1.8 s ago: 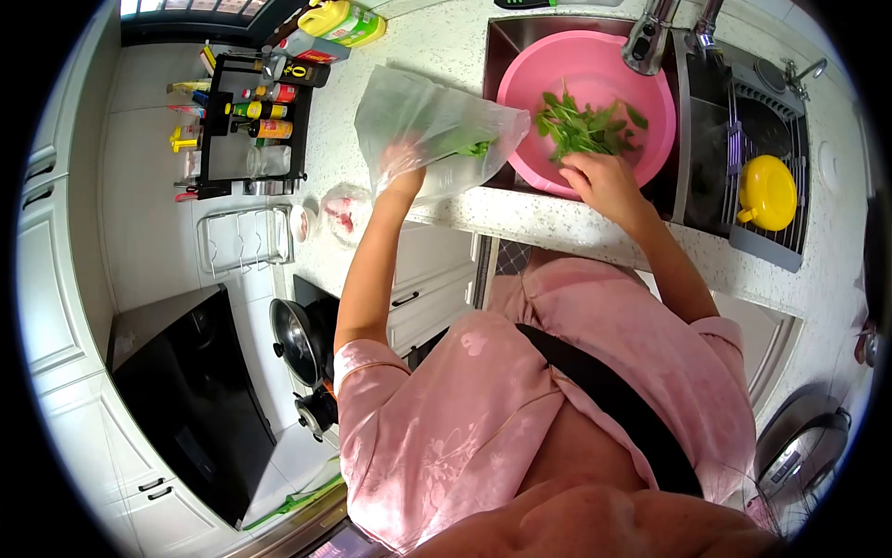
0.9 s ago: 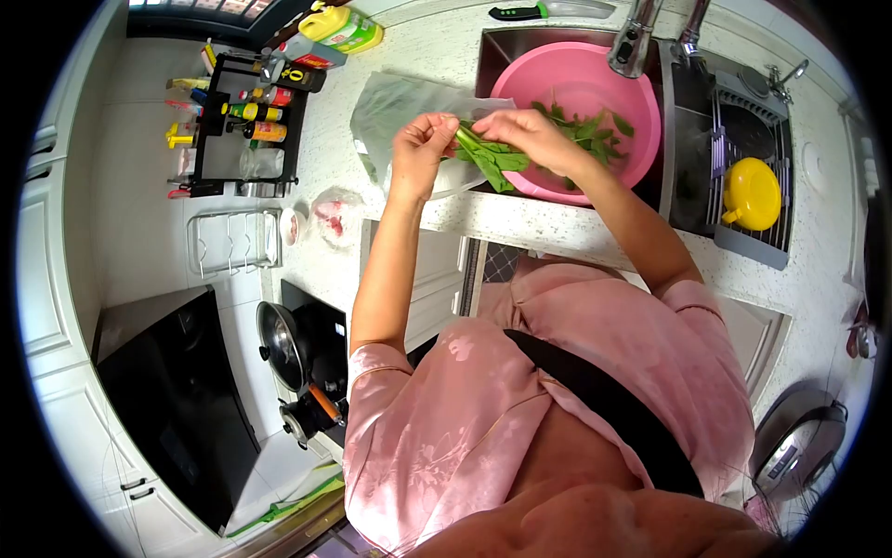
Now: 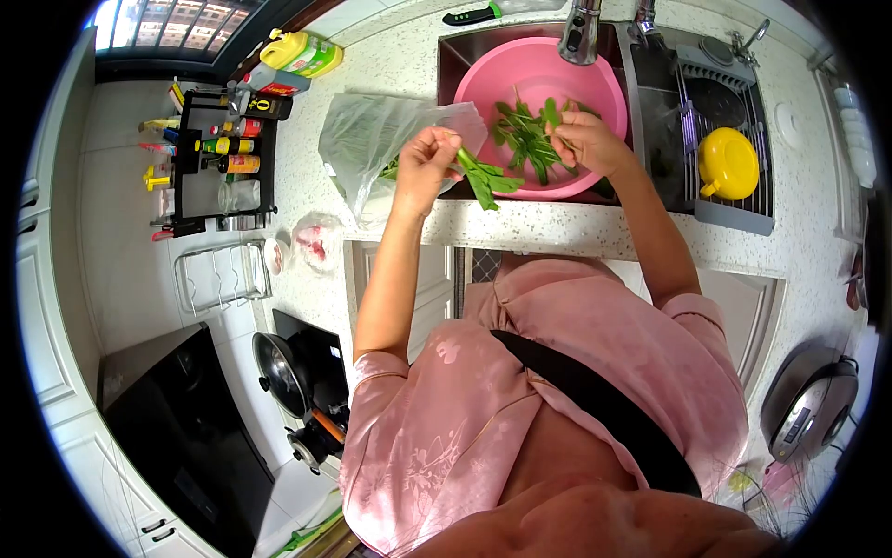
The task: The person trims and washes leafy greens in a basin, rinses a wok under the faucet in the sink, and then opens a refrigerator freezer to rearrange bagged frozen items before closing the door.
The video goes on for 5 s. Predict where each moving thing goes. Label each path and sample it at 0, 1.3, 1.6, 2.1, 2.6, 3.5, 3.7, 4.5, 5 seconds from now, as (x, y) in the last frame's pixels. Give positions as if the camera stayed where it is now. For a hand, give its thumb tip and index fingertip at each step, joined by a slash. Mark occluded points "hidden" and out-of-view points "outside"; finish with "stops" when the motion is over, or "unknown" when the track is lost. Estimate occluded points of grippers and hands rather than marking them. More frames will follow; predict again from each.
clear plastic bag of leafy greens: (383, 146) (383, 146) (383, 146) (383, 146) (383, 146) (383, 146) (383, 146) (401, 150) (394, 146)
leafy green sprig: (484, 177) (531, 188) (542, 179) (549, 184) (553, 171) hidden hidden hidden hidden
left hand: (457, 139)/(459, 140) (494, 145)/(495, 152) (494, 151)/(495, 155) (501, 164)/(501, 165) (503, 160)/(507, 161) (534, 188)/(540, 194) (570, 200)/(576, 210) (398, 142)/(395, 135) (432, 151)/(429, 147)
right hand: (558, 127)/(550, 133) (513, 135)/(513, 142) (512, 157)/(509, 161) (514, 166)/(522, 165) (517, 161)/(518, 165) (549, 195)/(547, 183) (584, 211)/(583, 202) (647, 135)/(649, 129) (583, 149)/(582, 143)

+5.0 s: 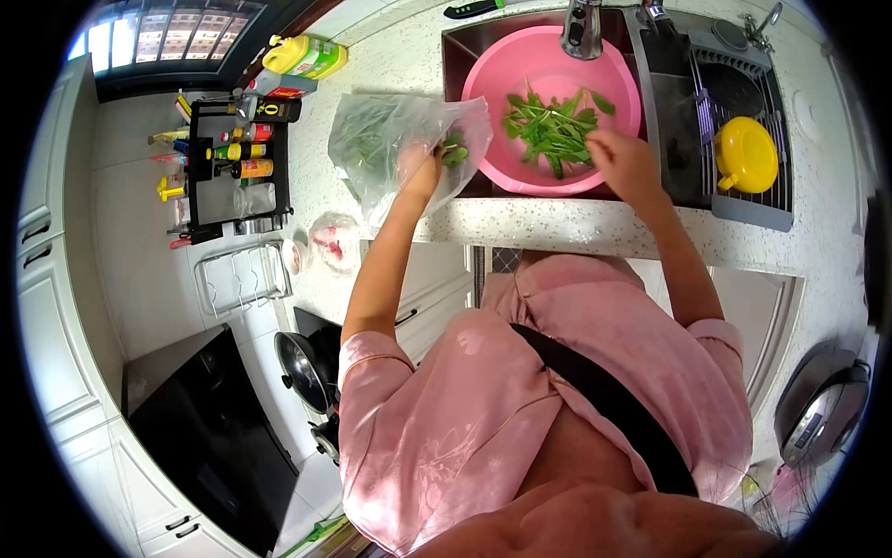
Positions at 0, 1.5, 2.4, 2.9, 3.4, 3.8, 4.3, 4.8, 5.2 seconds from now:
leafy green sprig: hidden (431, 161) (502, 196) (521, 189) (541, 191) (553, 177) hidden hidden hidden
left hand: (441, 151)/(438, 146) (405, 182)/(397, 176) (456, 154)/(457, 160) (474, 146)/(478, 151) (484, 148)/(489, 146) (457, 174)/(464, 169) (562, 180)/(563, 179) (481, 162)/(486, 169) (394, 152)/(394, 142)
right hand: (593, 146)/(592, 140) (542, 146)/(544, 139) (472, 170)/(474, 167) (499, 168)/(494, 172) (514, 171)/(504, 179) (532, 141)/(527, 148) (578, 189)/(578, 177) (689, 149)/(689, 156) (659, 137)/(665, 128)

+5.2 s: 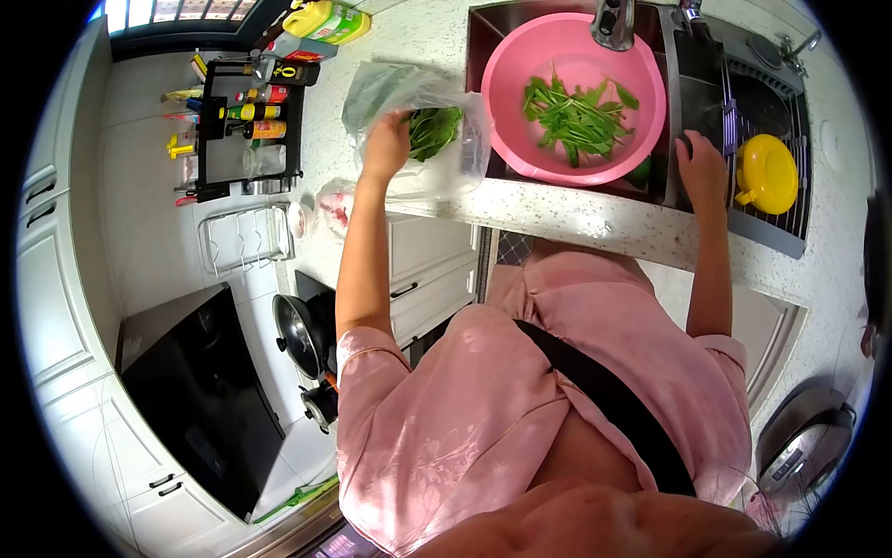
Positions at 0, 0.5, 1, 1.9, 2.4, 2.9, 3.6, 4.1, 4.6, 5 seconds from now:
leafy green sprig: hidden hidden hidden (446, 113) (477, 115) (541, 114) (565, 155) hidden hidden hidden
left hand: (407, 124)/(409, 114) (398, 146)/(401, 140) (397, 147)/(396, 139) (454, 113)/(456, 118) (442, 151)/(440, 141) (462, 156)/(453, 144) (519, 141)/(524, 159) (520, 164)/(517, 170) (527, 152)/(533, 177) (583, 210)/(587, 225)
right hand: (682, 140)/(689, 133) (619, 142)/(620, 137) (449, 143)/(443, 140) (462, 148)/(472, 127) (474, 130)/(474, 118) (539, 104)/(531, 104) (540, 134)/(536, 132) (529, 164)/(531, 160) (554, 165)/(541, 149) (639, 187)/(640, 185)

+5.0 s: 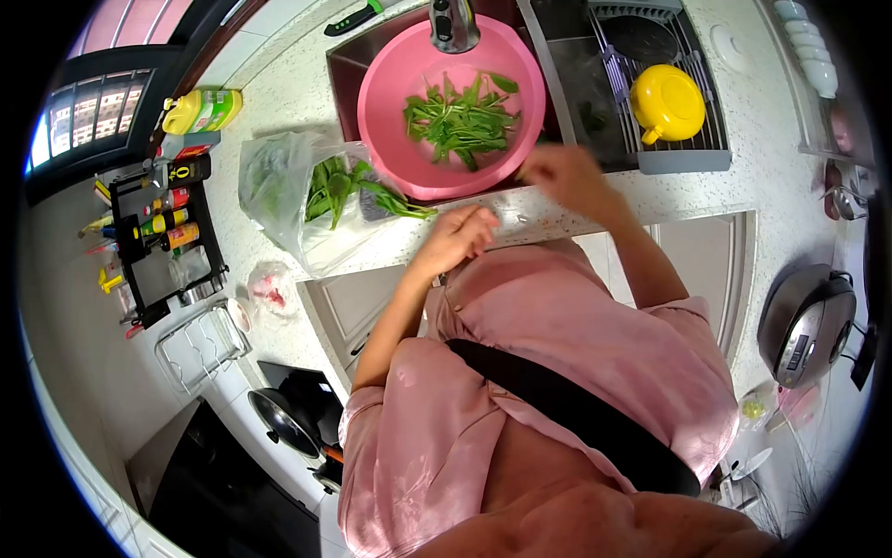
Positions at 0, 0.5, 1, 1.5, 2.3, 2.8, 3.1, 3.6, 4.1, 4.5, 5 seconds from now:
leafy green sprig: (390, 199) (371, 192) (385, 206) (431, 194) (425, 194) (423, 196) (421, 191) (428, 175) (428, 149) hidden hidden
left hand: (488, 218)/(498, 231) (410, 210)/(416, 201) (363, 177)/(355, 178) (398, 190)/(398, 191) (418, 196)/(418, 193) (413, 192)/(419, 195) (417, 195)/(420, 195) (414, 184)/(417, 182) (392, 193)/(398, 193) (492, 174)/(485, 161) (411, 227)/(397, 217)
right hand: (536, 173)/(536, 172) (561, 106)/(560, 90) (406, 173)/(397, 166) (414, 185)/(405, 176) (434, 189)/(436, 185) (427, 188)/(422, 183) (426, 189)/(426, 180) (424, 182)/(428, 182) (423, 152)/(427, 152) (495, 169)/(487, 164) (556, 109)/(553, 92)

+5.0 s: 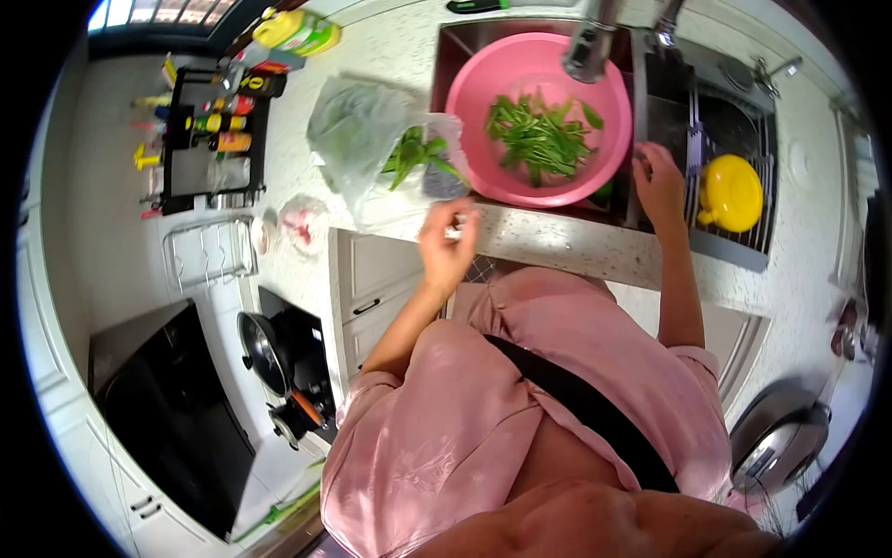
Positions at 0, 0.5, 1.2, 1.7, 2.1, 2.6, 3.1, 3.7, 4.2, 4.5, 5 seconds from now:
clear plastic bag of leafy greens: (376, 142) (362, 139) (359, 52) (367, 48) stops
glass wok lid: (259, 356) (259, 356) (259, 356) (259, 356) (259, 356) (259, 356) (259, 356) (259, 356) (258, 358) (232, 329) (214, 259)
small plastic bag of raw meat: (301, 223) (301, 223) (301, 223) (301, 223) (301, 223) (301, 223) (290, 230) (282, 131) stops
left hand: (475, 217)/(465, 203) (335, 200)/(337, 198) (311, 60)/(308, 50) (432, 175)/(435, 168) (445, 201)/(451, 201) (359, 349)/(365, 343) (351, 405)/(354, 401) (300, 415)/(306, 396) (301, 401)/(301, 390) (298, 400)/(298, 388) (296, 397)/(298, 384)
right hand: (637, 162)/(640, 146) (419, 111)/(430, 119) outside (542, 146)/(547, 127) (475, 80)/(458, 91) (374, 166)/(375, 151) (299, 260)/(280, 236) (237, 178)/(225, 170) (250, 370)/(244, 363) (213, 318)/(222, 315) (212, 251)/(216, 258)

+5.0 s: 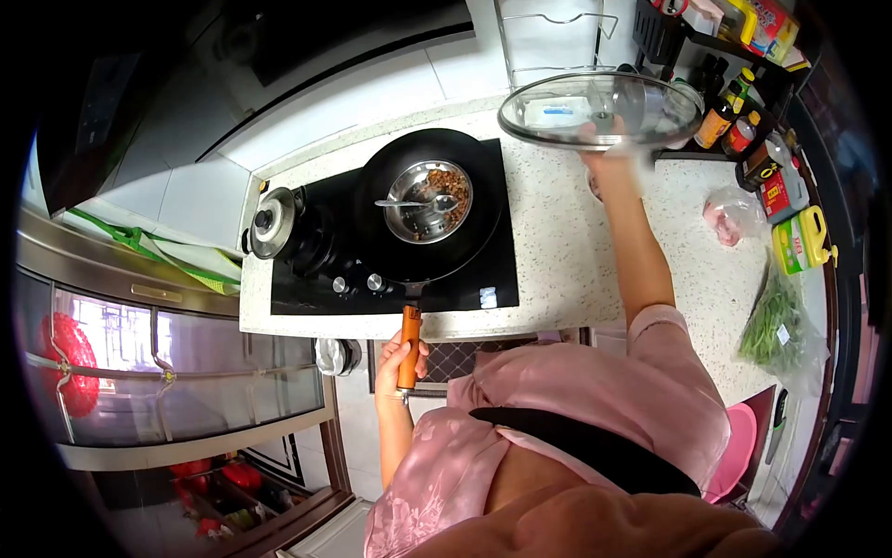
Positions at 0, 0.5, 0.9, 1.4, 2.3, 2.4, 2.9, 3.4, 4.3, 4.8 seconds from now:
black wok with wooden handle: (429, 205) (425, 204) (425, 203) (421, 208) (418, 208) (422, 206) (421, 201) (424, 198) (678, 307) (712, 488)
glass wok lid: (599, 112) (570, 85) (565, 83) stops
steel bowl with food and spoon: (428, 202) (428, 202) (428, 202) (425, 201) (494, 156) (556, 180) (692, 251) stops
left hand: (407, 343)/(418, 321) (416, 344)/(418, 325) (417, 342)/(419, 323) (416, 342)/(420, 329) (416, 337)/(421, 327) (416, 337)/(420, 332) (417, 323)/(428, 324) (402, 301)/(439, 308) (579, 481)/(580, 470) (650, 539)/(656, 530)
right hand: (616, 111)/(604, 118) (581, 88)/(561, 90) (596, 97)/(561, 102) (460, 174)/(467, 169) (553, 174)/(552, 176) (614, 202)/(612, 205) (699, 281)/(694, 285) (709, 301)/(700, 307) (722, 487)/(720, 486) (712, 541)/(721, 546)

